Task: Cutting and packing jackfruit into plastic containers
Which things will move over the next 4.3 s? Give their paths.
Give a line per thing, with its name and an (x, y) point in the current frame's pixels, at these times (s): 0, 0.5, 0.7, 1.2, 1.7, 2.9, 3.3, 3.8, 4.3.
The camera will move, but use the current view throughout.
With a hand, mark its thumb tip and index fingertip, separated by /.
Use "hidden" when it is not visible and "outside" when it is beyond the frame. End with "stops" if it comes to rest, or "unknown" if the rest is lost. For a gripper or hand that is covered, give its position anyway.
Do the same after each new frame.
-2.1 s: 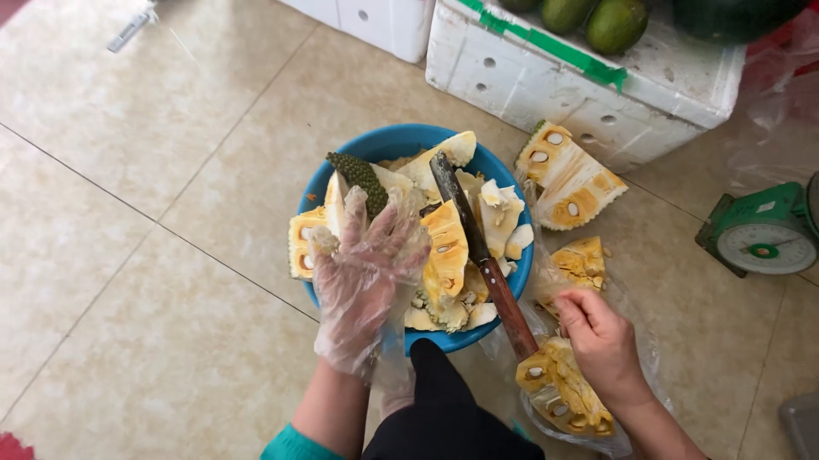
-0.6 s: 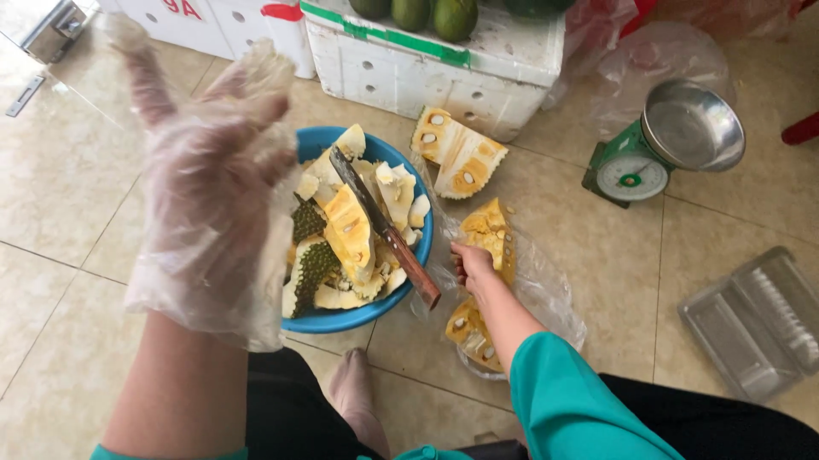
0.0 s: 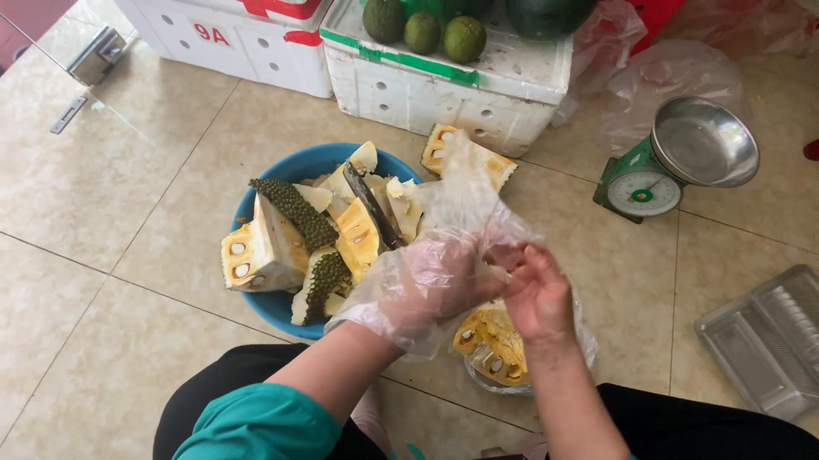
clear disposable plastic glove: (471, 211) (501, 223) (510, 240) (510, 261) (579, 258) (587, 290) (618, 321) (603, 331) (596, 306)
left hand: (516, 291)/(486, 276) (515, 273)/(512, 263) (533, 310)/(521, 289) (548, 338)/(549, 323) (576, 379)/(556, 364) (566, 400)/(557, 374) (579, 374)/(554, 372) (492, 322)/(494, 312) (601, 399)/(577, 351)
right hand: (532, 246)/(524, 241) (537, 263)/(544, 228) (550, 267)/(544, 266) (550, 257)/(516, 260) (660, 264)/(589, 240) (603, 279)/(586, 230) (645, 294)/(593, 262) (659, 323)/(602, 270) (620, 303)/(618, 261)

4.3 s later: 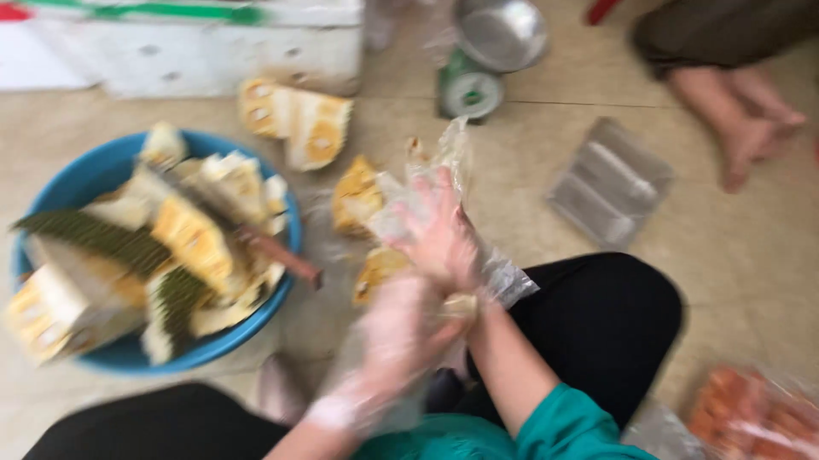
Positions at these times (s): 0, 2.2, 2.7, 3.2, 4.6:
stack of clear plastic clamshell containers: (609, 185) (607, 184) (605, 184) (605, 188) (580, 208)
clear disposable plastic glove: (442, 224) hidden hidden hidden (514, 289)
right hand: (457, 213)/(448, 173) (562, 225)/(565, 224) (557, 229)/(560, 220) (556, 230)/(560, 224) (609, 182)/(604, 179)

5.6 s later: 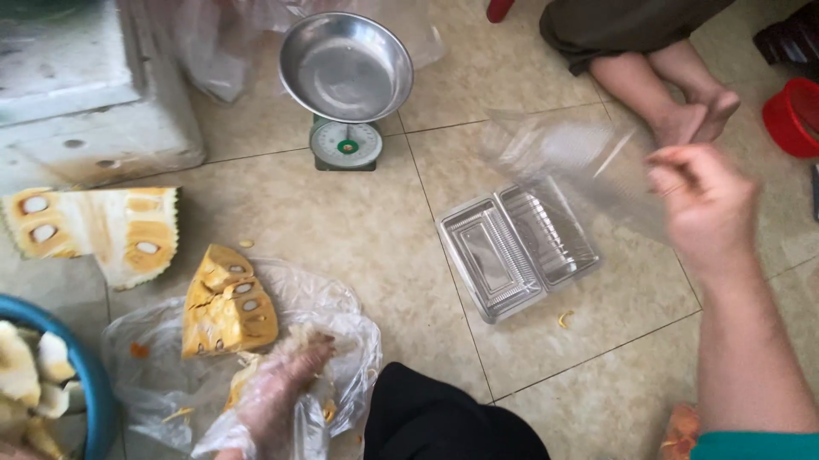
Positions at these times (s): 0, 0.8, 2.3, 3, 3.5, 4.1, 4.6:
clear plastic clamshell container: (582, 166) (430, 255) stops
left hand: (326, 345)/(330, 338) outside outside/(182, 457) outside/(216, 437) outside/(196, 445) outside outside/(220, 442)
right hand: (658, 169)/(657, 161) (497, 309)/(496, 308) (424, 292)/(435, 273) (376, 304)/(378, 287) (387, 287)/(390, 295) outside/(351, 459) (358, 290)/(378, 285)

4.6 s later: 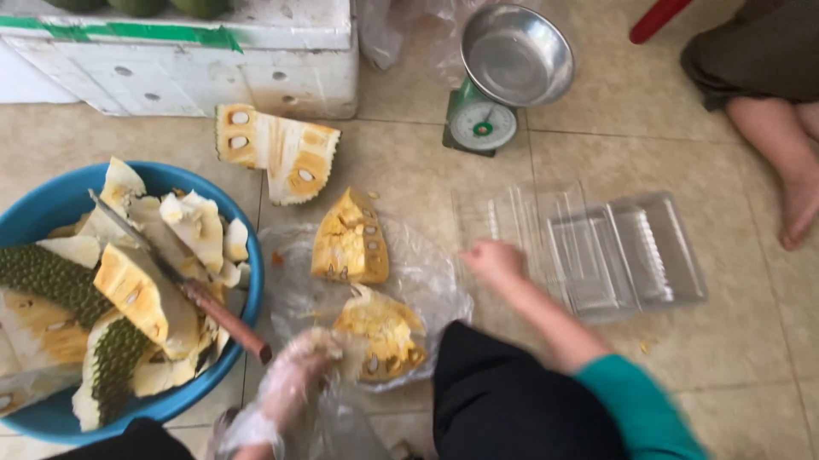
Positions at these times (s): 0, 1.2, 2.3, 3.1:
clear plastic clamshell container: (525, 233) (518, 207) (670, 208) (517, 237)
clear disposable plastic glove: (339, 415) (359, 397) (364, 414) (318, 416)
left hand: (328, 358)/(334, 346) (358, 354)/(366, 321) (362, 356)/(375, 331) (277, 331)/(282, 325)
right hand: (461, 255)/(477, 256) (596, 219)/(602, 226) (766, 253)/(771, 244) (505, 246)/(506, 231)

